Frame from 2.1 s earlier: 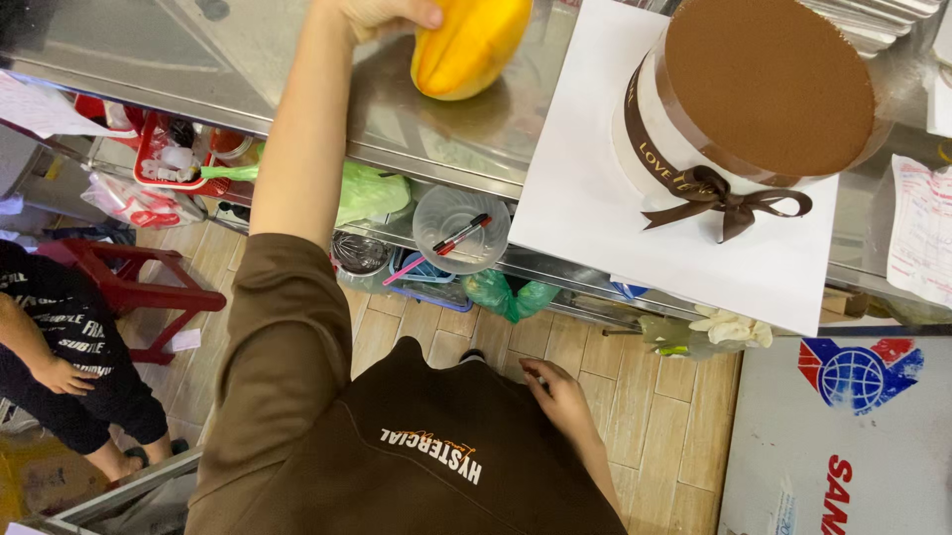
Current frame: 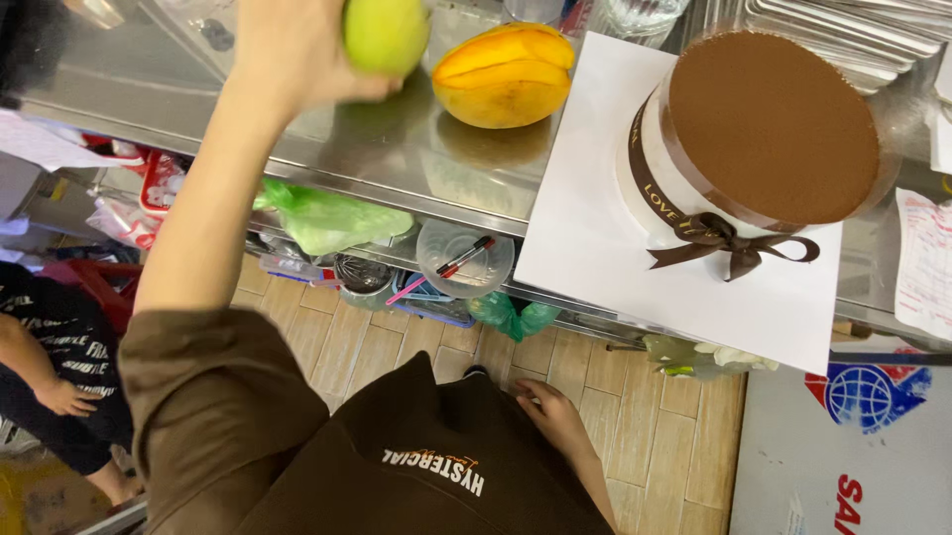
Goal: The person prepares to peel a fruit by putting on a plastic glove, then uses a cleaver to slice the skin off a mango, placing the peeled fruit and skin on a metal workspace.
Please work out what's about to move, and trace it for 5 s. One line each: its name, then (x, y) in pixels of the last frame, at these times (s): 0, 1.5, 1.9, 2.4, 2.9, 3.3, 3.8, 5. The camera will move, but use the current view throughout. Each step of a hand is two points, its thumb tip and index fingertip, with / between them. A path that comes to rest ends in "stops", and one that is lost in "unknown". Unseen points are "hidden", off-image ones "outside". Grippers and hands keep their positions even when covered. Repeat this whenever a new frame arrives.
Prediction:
green mango: hidden (674, 436) outside outside outside outside outside outside
right hand: (520, 398)/(519, 380) outside/(768, 521) outside/(752, 503) outside outside outside outside outside

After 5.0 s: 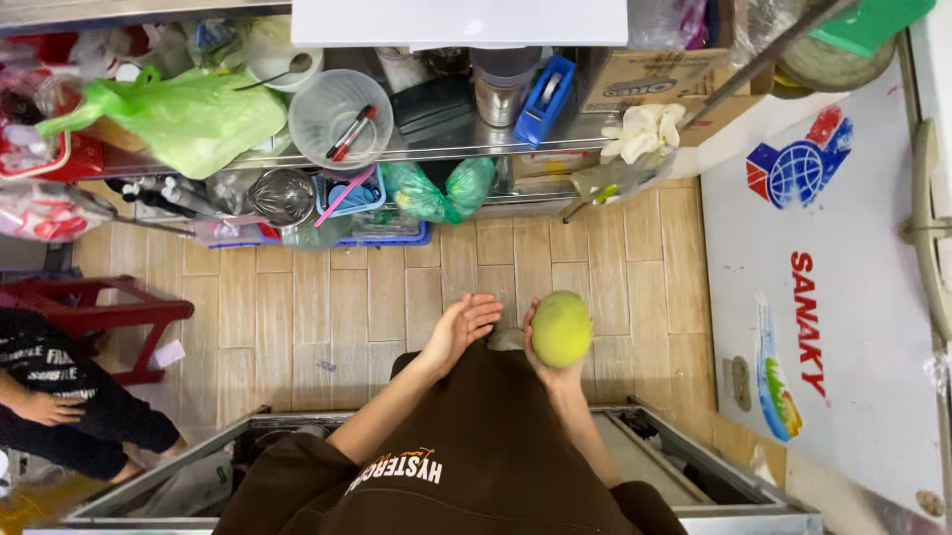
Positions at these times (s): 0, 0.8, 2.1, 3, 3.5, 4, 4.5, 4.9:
green mango: (561, 330) (724, 183) (912, 120) (860, 359) (824, 443) (876, 491) stops
left hand: (466, 297)/(493, 300) (635, 157)/(646, 173) (917, 90)/(882, 154) (798, 333)/(840, 354) (759, 395)/(802, 443) (764, 471)/(809, 495) (724, 473)/(754, 491) (720, 461)/(742, 481)
right hand: (599, 316)/(545, 296) (746, 192)/(710, 164) (812, 257)/(805, 244) (617, 424)/(609, 461) (649, 466)/(652, 496) outside outside outside

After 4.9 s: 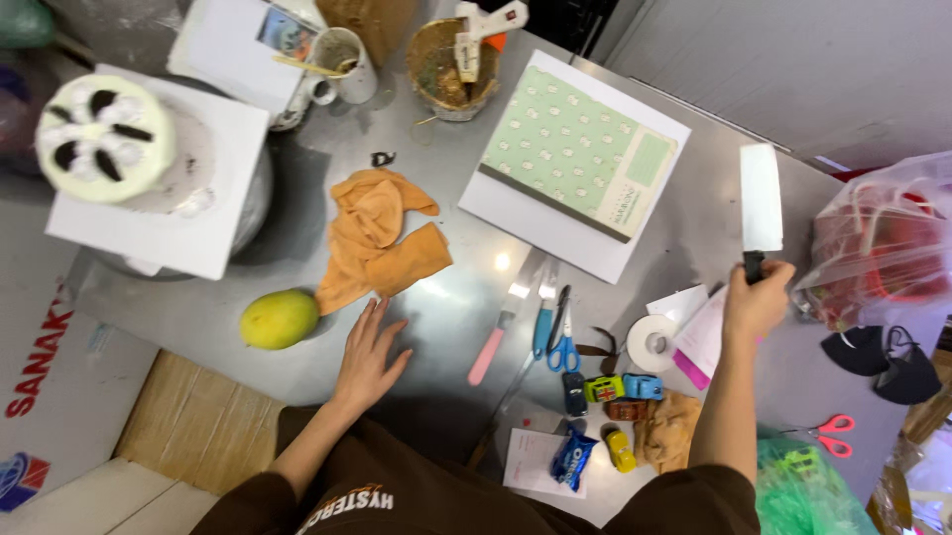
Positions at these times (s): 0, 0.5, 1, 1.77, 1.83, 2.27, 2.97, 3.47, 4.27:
yellow mango: hidden hidden hidden hidden hidden outside outside outside (396, 379)
green mango: (280, 318) (292, 318) (345, 293) stops
black-handled cleaver: (760, 215) (454, 325) outside outside outside outside outside outside (419, 410)
left hand: (408, 353)/(402, 320) (312, 359)/(298, 330) outside outside outside outside outside outside (375, 418)/(380, 361)
right hand: (742, 272)/(773, 271) (458, 361)/(537, 317) outside/(98, 480) outside outside outside outside outside/(204, 493) (412, 445)/(462, 414)

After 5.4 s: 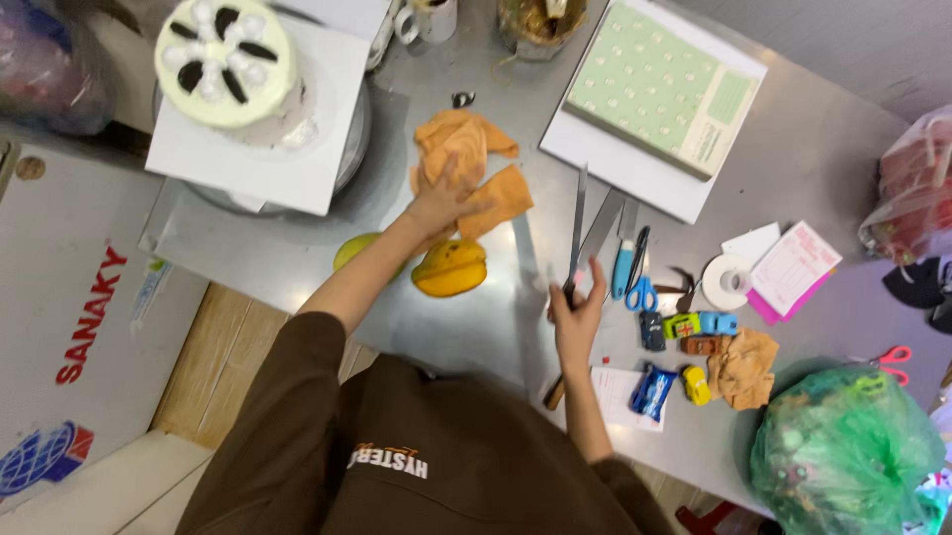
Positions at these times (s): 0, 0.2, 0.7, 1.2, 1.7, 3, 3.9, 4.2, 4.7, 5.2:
green mango: (359, 253) (359, 253) (359, 253) (359, 253) (359, 253) (470, 271) (266, 380) stops
black-handled cleaver: (577, 250) (589, 280) (564, 271) (527, 280) (552, 274) (552, 274) (552, 274) (552, 274) hidden hidden
orange cloth: (469, 166) (477, 155) (477, 145) (460, 245) (580, 324) (863, 302) (863, 302) hidden hidden hidden
left hand: (456, 210)/(489, 196) (463, 174)/(499, 187) (456, 156)/(483, 147) (440, 267)/(465, 252) (565, 344)/(628, 334) (472, 273)/(471, 231) (350, 360)/(344, 346) (289, 420)/(243, 397) (303, 492)/(298, 469) outside
right hand: (554, 289)/(593, 260) (570, 323)/(602, 302) (543, 323)/(577, 296) (491, 320)/(543, 273) (628, 324)/(606, 284) (748, 333)/(799, 339) (402, 361)/(402, 343) (342, 421)/(332, 399) (317, 492)/(293, 490) outside

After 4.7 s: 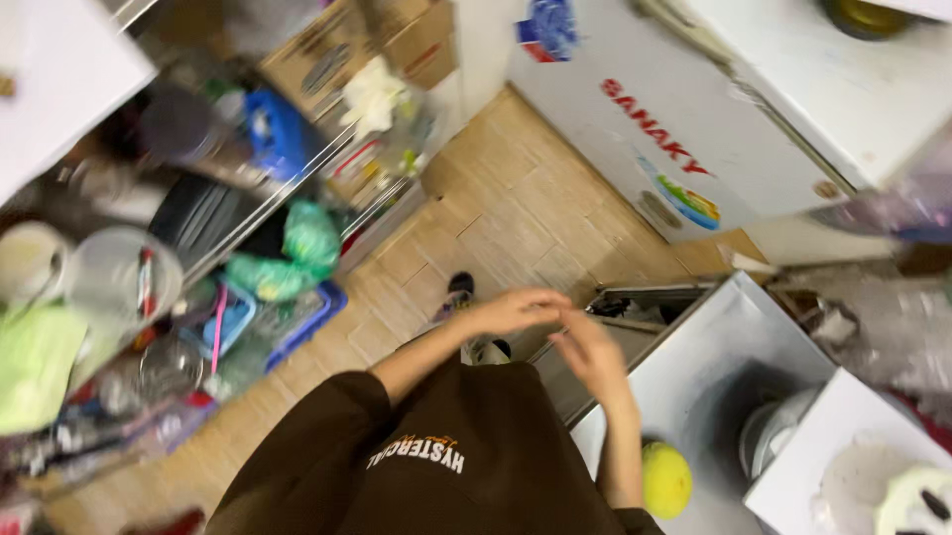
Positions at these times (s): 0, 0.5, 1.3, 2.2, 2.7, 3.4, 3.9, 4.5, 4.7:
left hand: (554, 320)/(563, 309) (349, 271)/(348, 254) (264, 193)/(237, 167) (235, 306)/(266, 291) (264, 380)/(285, 371) (210, 455)/(207, 423) (103, 423)/(97, 401) (127, 358)/(114, 356) (134, 343)/(122, 343)
right hand: (558, 341)/(565, 317) (457, 335)/(461, 308) (371, 306)/(378, 279) (379, 406)/(380, 374) (381, 479)/(383, 442) outside/(321, 512) (273, 534)/(284, 496) (322, 520)/(335, 488) (316, 482)/(327, 454)

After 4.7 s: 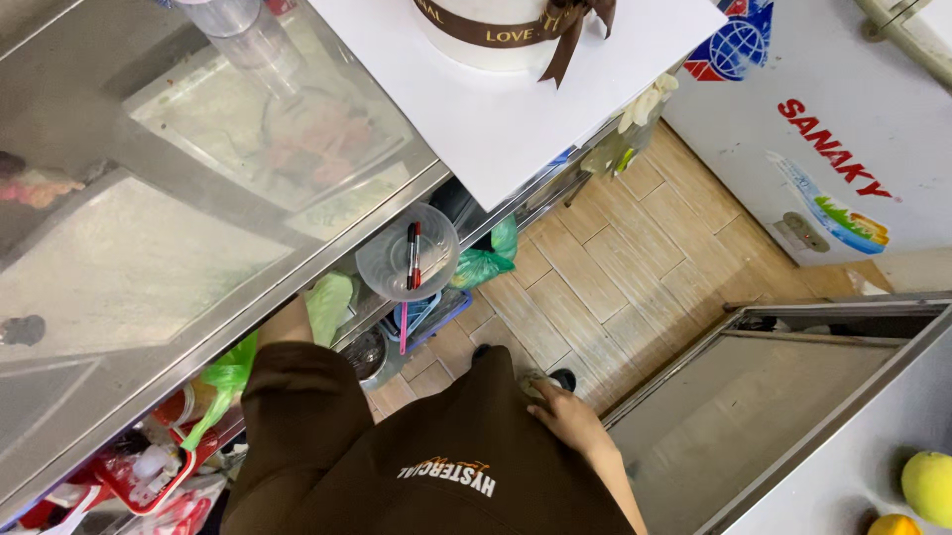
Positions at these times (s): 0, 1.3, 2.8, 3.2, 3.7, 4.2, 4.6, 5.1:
yellow tissue pack: hidden (719, 415) outside stops
left hand: (328, 258)/(317, 258) outside outside outside outside outside outside outside
right hand: (530, 411)/(532, 385) (913, 523)/(899, 494) outside outside outside outside outside outside

